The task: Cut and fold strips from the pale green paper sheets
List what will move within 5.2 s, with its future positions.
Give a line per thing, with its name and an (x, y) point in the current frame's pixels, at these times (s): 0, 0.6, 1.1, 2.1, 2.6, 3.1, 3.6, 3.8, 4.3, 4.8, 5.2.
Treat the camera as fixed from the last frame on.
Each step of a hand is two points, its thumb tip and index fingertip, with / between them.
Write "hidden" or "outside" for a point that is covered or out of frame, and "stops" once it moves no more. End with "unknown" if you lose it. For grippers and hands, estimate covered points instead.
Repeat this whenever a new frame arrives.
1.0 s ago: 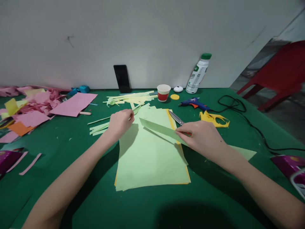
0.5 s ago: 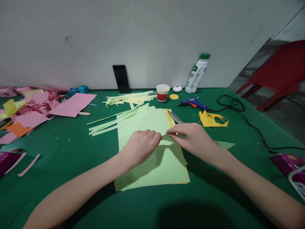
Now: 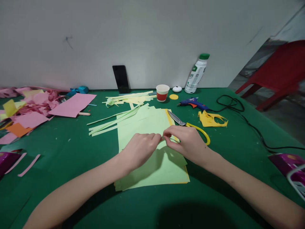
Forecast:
scissors with red and yellow handles: (183, 124) (183, 124) (183, 124) (183, 124) (183, 124) (183, 124) (183, 124) (183, 124) (183, 124) (184, 126) (191, 124)
long pale green paper piece: (163, 138) (159, 127) (150, 129) (143, 121) (138, 125) (139, 127) (140, 129) (140, 129) (149, 141) (144, 136) (139, 132)
left hand: (153, 139)/(155, 143) (148, 126)/(143, 132) (145, 125)/(141, 130) (203, 185)/(219, 180) outside outside outside outside (158, 155)/(164, 169) (155, 159)/(158, 147) (149, 137)/(156, 138)
right hand: (166, 135)/(164, 139) (183, 118)/(181, 122) (200, 104)/(197, 106) (152, 122)/(154, 126) (149, 127)/(148, 129) unknown

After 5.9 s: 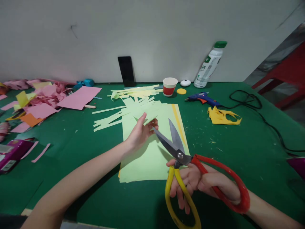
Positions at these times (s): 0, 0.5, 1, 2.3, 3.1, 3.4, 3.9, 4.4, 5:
scissors with red and yellow handles: (183, 159) (180, 158) (181, 158) (181, 154) (183, 160) (185, 162) (187, 165) (192, 165) (190, 164)
long pale green paper piece: (142, 114) (143, 116) (142, 116) (146, 118) (146, 123) (148, 126) (153, 130) (157, 128) (157, 127)
left hand: (147, 112)/(156, 119) (149, 115)/(156, 123) (149, 115)/(155, 123) (154, 129)/(148, 133) (158, 125)/(160, 120) (162, 129)/(164, 124) (166, 135)/(168, 130) (167, 136)/(166, 137) (166, 133)/(165, 134)
right hand: (197, 191)/(168, 172) (191, 189)/(173, 191) (191, 191)/(174, 197) (188, 179)/(167, 164) (185, 179)/(169, 186) (186, 179)/(172, 193) (190, 177)/(170, 168) (192, 177)/(176, 185) (192, 173)/(170, 163)

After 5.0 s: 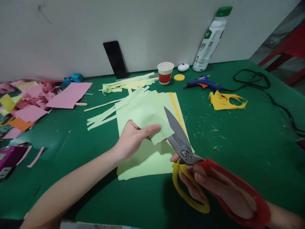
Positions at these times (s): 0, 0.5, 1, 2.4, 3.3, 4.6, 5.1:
scissors with red and yellow handles: (189, 159) (188, 159) (187, 160) (205, 117) stops
long pale green paper piece: (149, 120) (148, 120) (147, 118) (165, 88) (172, 166) (166, 169) (167, 161)
left hand: (160, 127)/(160, 127) (158, 128)/(158, 129) (155, 124)/(154, 130) unknown

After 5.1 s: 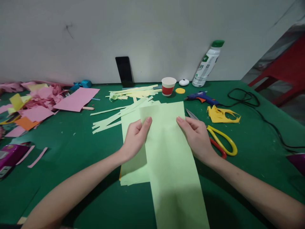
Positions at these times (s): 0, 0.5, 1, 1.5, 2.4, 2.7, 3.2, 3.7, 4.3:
long pale green paper piece: (173, 165) (163, 161) (160, 153) (158, 147) (159, 145) (158, 141) (157, 142) (156, 139) (155, 133)
left hand: (151, 118)/(142, 133) (146, 122)/(137, 133) (146, 123)/(138, 134) (147, 124)/(142, 137) (148, 125)/(140, 136) (147, 124)/(140, 134) (146, 124)/(139, 135) (145, 123)/(139, 135) (151, 127)/(145, 141)
right hand: (176, 117)/(182, 132) (163, 119)/(170, 128) (168, 121)/(175, 131) (164, 122)/(175, 130) (166, 121)/(169, 127) (168, 120)/(171, 127) (169, 120)/(172, 128) (162, 126)/(173, 133) (169, 120)/(174, 129)

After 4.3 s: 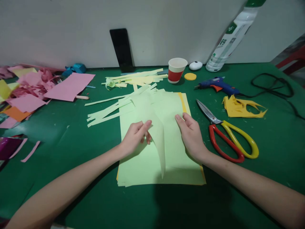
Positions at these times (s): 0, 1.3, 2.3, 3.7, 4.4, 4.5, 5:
long pale green paper piece: (158, 130) (161, 122) (159, 116) (176, 182) (158, 158) (155, 155) (142, 160)
wide pale green paper strip: hidden (174, 119) (177, 114) (163, 88) stops
left hand: (153, 122)/(145, 139) (152, 123)/(140, 139) (149, 121)/(141, 136) (176, 211)/(159, 211) (143, 197)/(137, 185) (153, 154)/(153, 158) (161, 123)/(171, 116)
right hand: (176, 115)/(182, 126) (174, 117)/(178, 125) (180, 114)/(185, 123) (168, 124)/(165, 134) (177, 120)/(180, 117) (174, 126)/(174, 120) (166, 126)/(171, 125)

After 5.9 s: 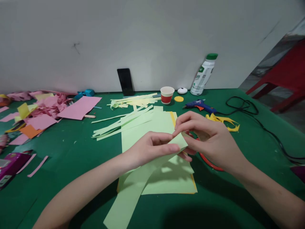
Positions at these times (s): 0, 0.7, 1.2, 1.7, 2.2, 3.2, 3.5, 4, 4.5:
long pale green paper piece: (138, 178) (134, 187) (137, 174) (140, 177) (140, 178) (139, 179) (138, 179) (135, 176) (133, 173)
left hand: (182, 146)/(191, 151) (180, 152)/(166, 152) (171, 140)/(172, 147) (174, 143)/(175, 151) (174, 146)/(174, 153) (173, 147)/(177, 151) (173, 146)/(177, 151) (174, 143)/(173, 155) (173, 150)/(172, 161)
right hand: (178, 136)/(174, 139) (174, 143)/(177, 148) (172, 142)/(175, 145) (175, 143)/(178, 149) (175, 144)/(180, 153) (175, 145)/(181, 153) (175, 144)/(180, 152) (173, 140)/(180, 149) (168, 144)/(173, 151)

